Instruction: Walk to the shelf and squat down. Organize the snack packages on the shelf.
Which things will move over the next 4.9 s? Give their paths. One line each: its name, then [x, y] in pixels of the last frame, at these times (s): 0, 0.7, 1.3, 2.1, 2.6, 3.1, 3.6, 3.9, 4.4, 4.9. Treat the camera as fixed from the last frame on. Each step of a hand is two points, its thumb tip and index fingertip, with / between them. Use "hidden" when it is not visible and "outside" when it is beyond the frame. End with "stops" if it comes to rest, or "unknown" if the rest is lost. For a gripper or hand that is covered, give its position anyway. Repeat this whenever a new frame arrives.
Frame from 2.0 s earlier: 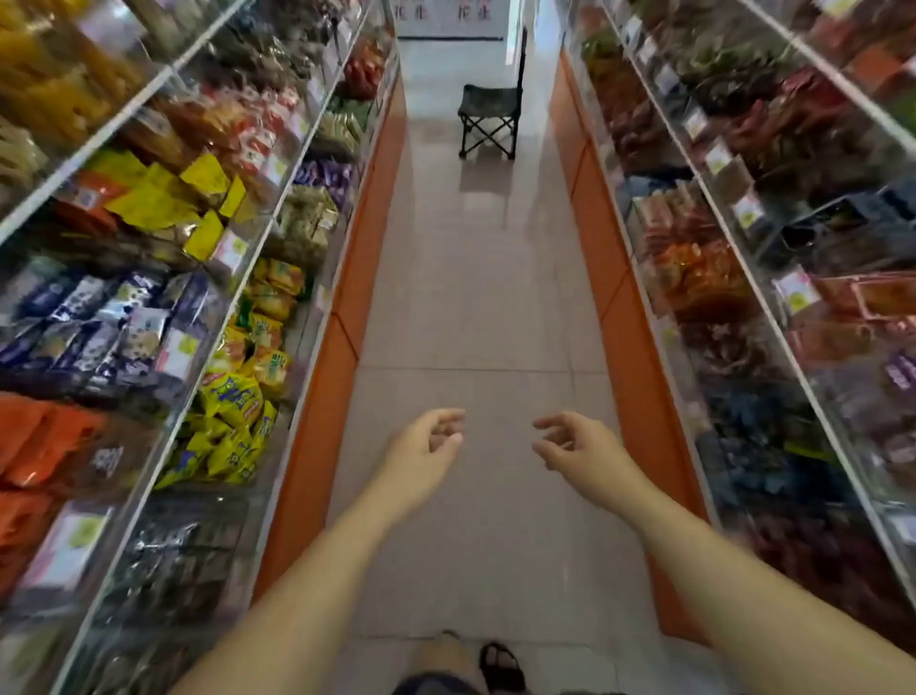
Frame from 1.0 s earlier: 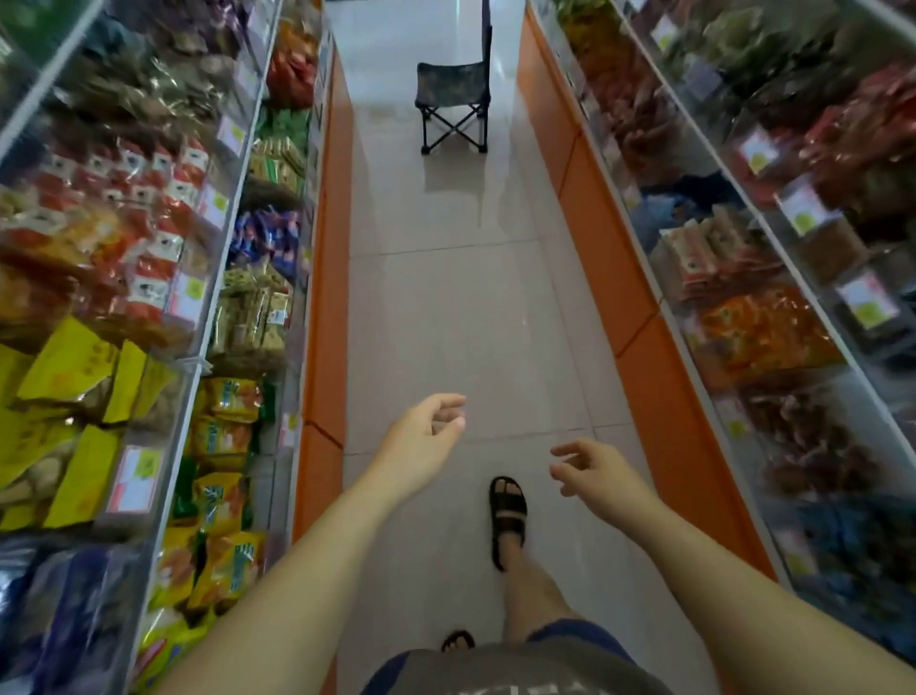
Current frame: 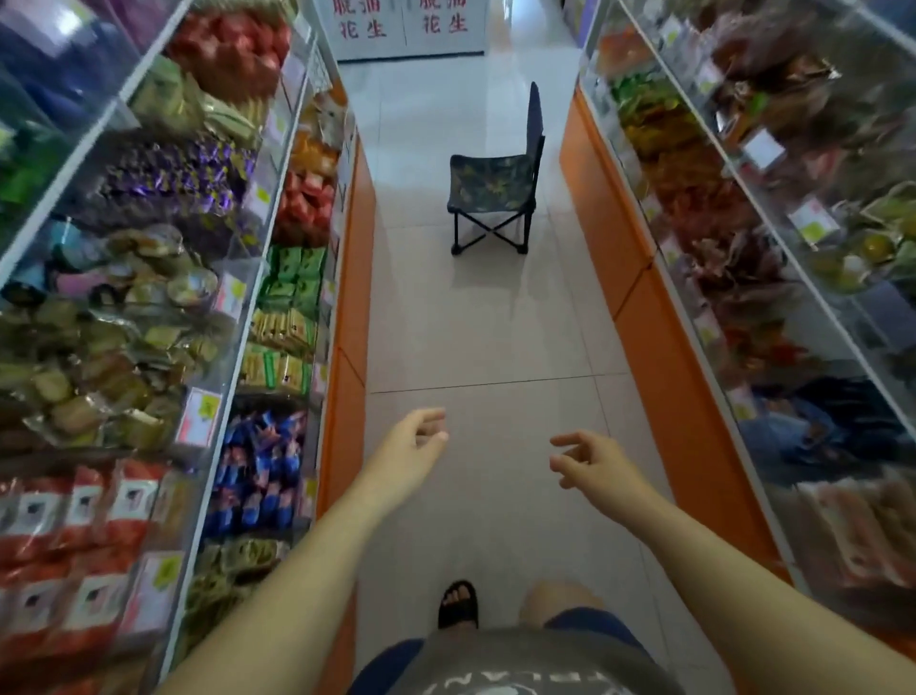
left hand: [443, 430]/[447, 408] [463, 213]/[464, 208] [418, 103]/[420, 104] [385, 61]/[385, 61] [339, 19]/[339, 21] [323, 19]/[319, 20] [329, 99]/[324, 99] [331, 124]/[327, 122] [341, 133]/[335, 128] [339, 134]/[333, 132]
right hand: [550, 455]/[547, 442] [529, 173]/[526, 175] [476, 102]/[476, 107] [421, 20]/[420, 28] [375, 20]/[374, 28] outside/[328, 6] [335, 86]/[333, 91] [333, 122]/[322, 120] [342, 117]/[333, 116] [342, 117]/[341, 119]

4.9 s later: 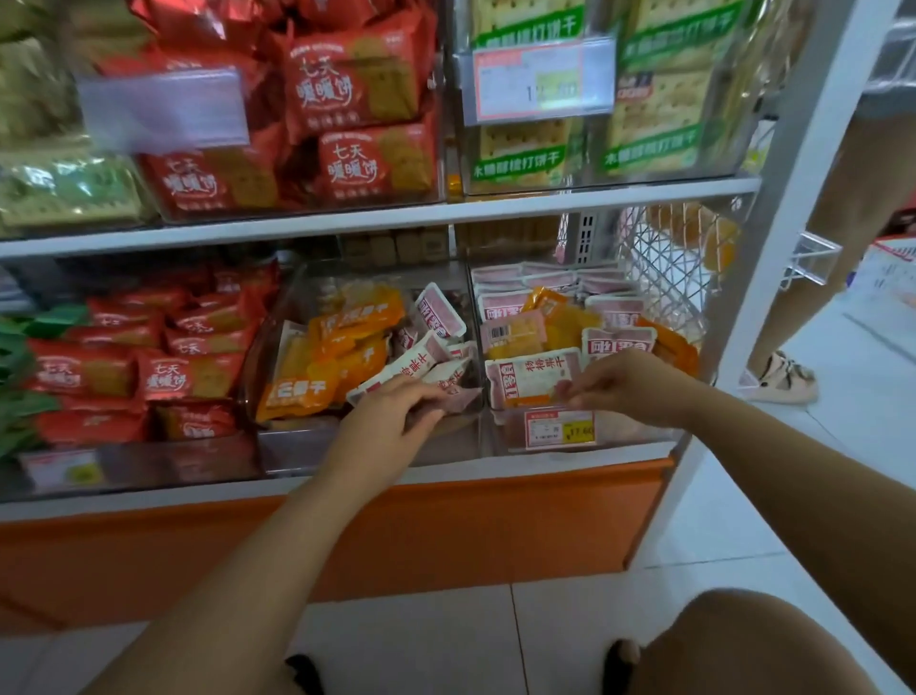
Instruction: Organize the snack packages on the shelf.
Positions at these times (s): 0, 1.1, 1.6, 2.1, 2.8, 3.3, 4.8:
orange dried mango packet: [561, 318] [561, 318] [470, 285] [391, 302] [354, 321] [321, 331] [321, 331]
white and pink dried fruit packets: [405, 367] [405, 367] [427, 361] [405, 364] [390, 376] [397, 382] [622, 259]
left hand: [439, 405]/[449, 390] [455, 395]/[456, 375] [437, 393]/[435, 362] [418, 391]/[402, 342] [370, 336]/[350, 292] [378, 363]/[389, 348] [552, 320]/[562, 273]
right hand: [569, 403]/[556, 400] [578, 376]/[568, 379] [510, 267]/[504, 276] [417, 260]/[404, 265] [418, 399]/[403, 323] [417, 400]/[390, 352] [654, 275]/[650, 260]

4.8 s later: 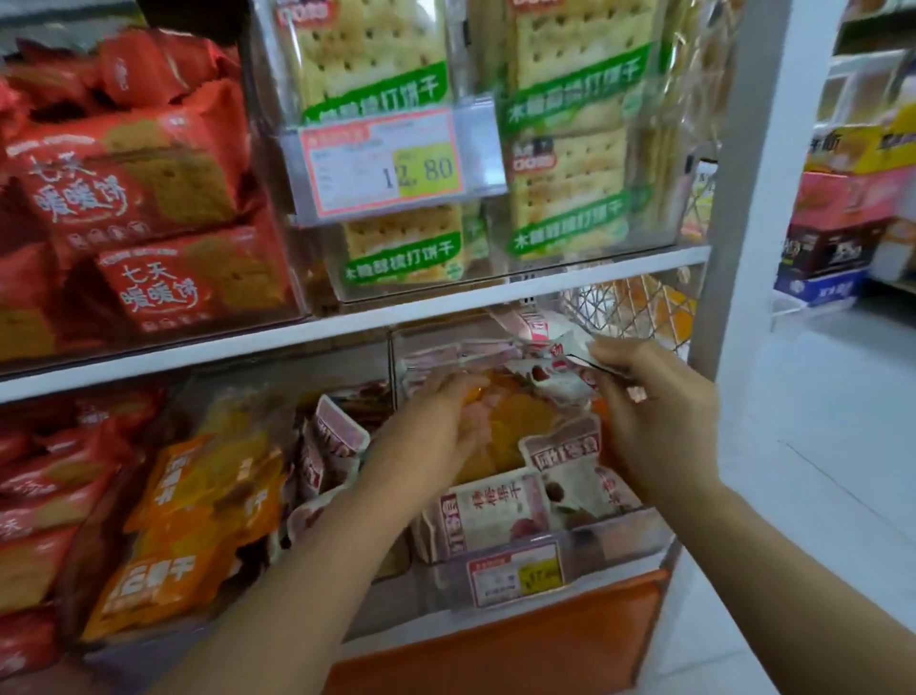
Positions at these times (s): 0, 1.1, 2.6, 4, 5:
white and pink dried fruit packets: [558, 351] [551, 409] [515, 419] [571, 391] [546, 414]
orange dried mango packet: [494, 423] [481, 467] [330, 562] hidden hidden
left hand: [490, 424]/[494, 365] [484, 483]/[495, 436] [320, 561]/[315, 542] [520, 435]/[536, 399] [530, 409]/[533, 384]
right hand: [600, 365]/[593, 347] [574, 373]/[562, 349] [566, 370]/[558, 366] [619, 375]/[629, 389] [626, 468]/[595, 431]

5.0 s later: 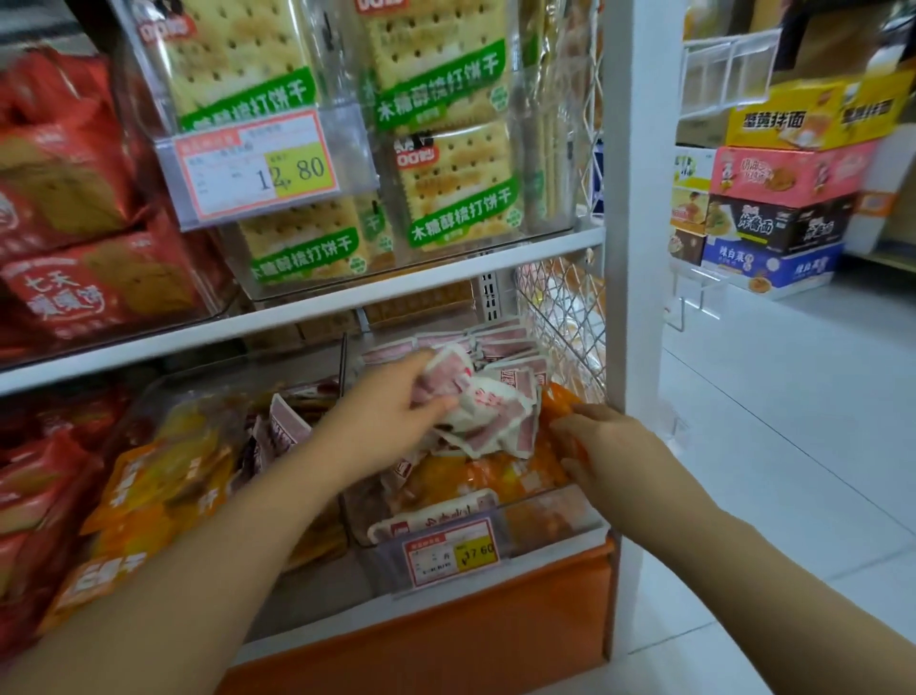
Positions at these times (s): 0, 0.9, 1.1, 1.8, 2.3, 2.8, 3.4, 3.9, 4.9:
white and pink dried fruit packets: [472, 398] [494, 378] [420, 406] [413, 362] [420, 353] [347, 424] stops
bunch of orange dried mango packets: [522, 459] [517, 444] [508, 443] [504, 449] [490, 448] [535, 382] [277, 406] [314, 409] [258, 414]
left hand: [461, 395]/[463, 371] [491, 398]/[519, 359] [449, 380]/[460, 369] [456, 435]/[490, 371] [464, 417]/[473, 411] [481, 330]/[491, 315] [133, 421]/[146, 394] [222, 475]/[230, 417] [181, 490]/[183, 432]
right hand: [556, 446]/[530, 413] [549, 433]/[521, 421] [552, 430]/[520, 416] [515, 434]/[497, 436] [478, 465]/[472, 444] [502, 398]/[497, 350] [237, 451]/[195, 393] [244, 471]/[240, 379] [263, 452]/[257, 413]

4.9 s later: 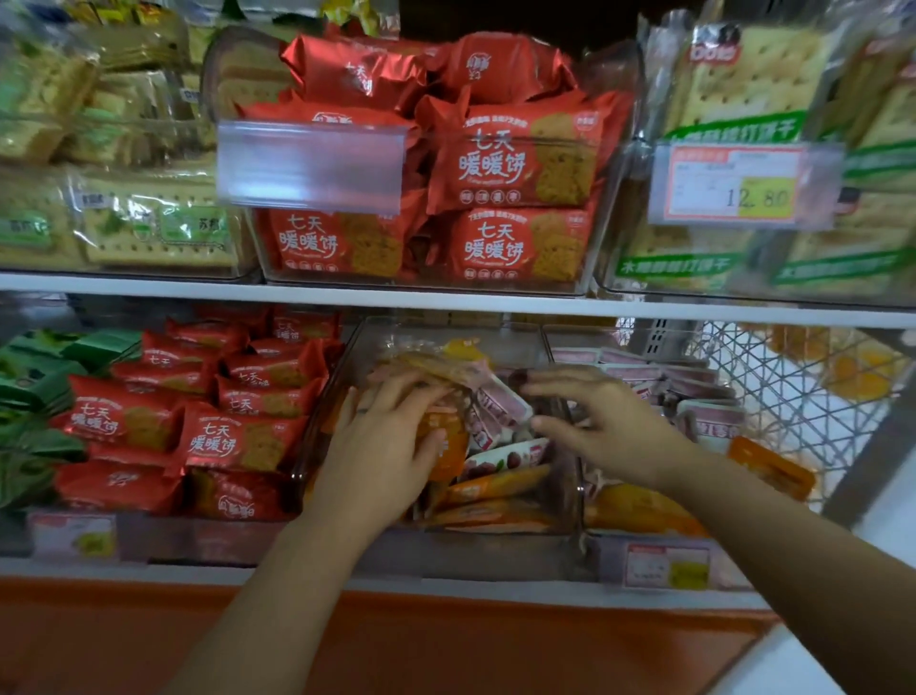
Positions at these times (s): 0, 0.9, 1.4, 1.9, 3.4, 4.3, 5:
bunch of orange dried mango packets: [429, 373] [417, 392] stops
orange dried mango packet: hidden [690, 493] [690, 493] [683, 487] [527, 377] [373, 367] [375, 370]
left hand: [442, 426]/[447, 376] [650, 477]/[651, 451] [651, 481]/[656, 456] [653, 477]/[671, 454] [520, 391]/[489, 340] [348, 399]/[355, 369] [661, 452]/[676, 430]
right hand: [528, 417]/[514, 380] [732, 491]/[728, 456] [710, 510]/[705, 453] [690, 487]/[673, 454] [584, 406]/[583, 358] [377, 402]/[396, 336] [828, 490]/[819, 476]

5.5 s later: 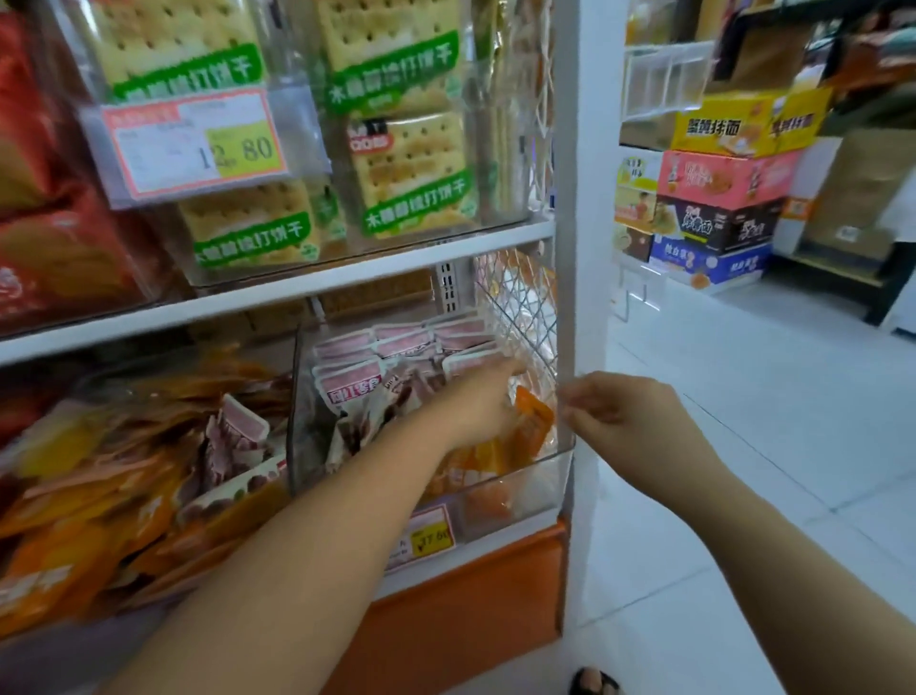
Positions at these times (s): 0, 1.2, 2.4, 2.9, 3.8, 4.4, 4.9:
orange dried mango packet: [522, 426] [514, 426] [476, 415] [527, 392] [533, 392] [529, 350] [344, 402]
bunch of orange dried mango packets: [465, 466] [465, 466] [465, 466] [442, 458] [429, 473] [442, 433] [240, 414]
left hand: [512, 411]/[529, 367] [518, 426]/[513, 370] [431, 460]/[442, 456] [423, 447]/[457, 392] [423, 440]/[442, 434] [416, 401]/[419, 392] [156, 422]/[159, 431]
right hand: [566, 408]/[551, 397] [555, 427]/[546, 410] [481, 398]/[498, 406] [536, 368]/[542, 367] [533, 366]/[544, 363] [543, 338]/[548, 343] [366, 403]/[368, 442]

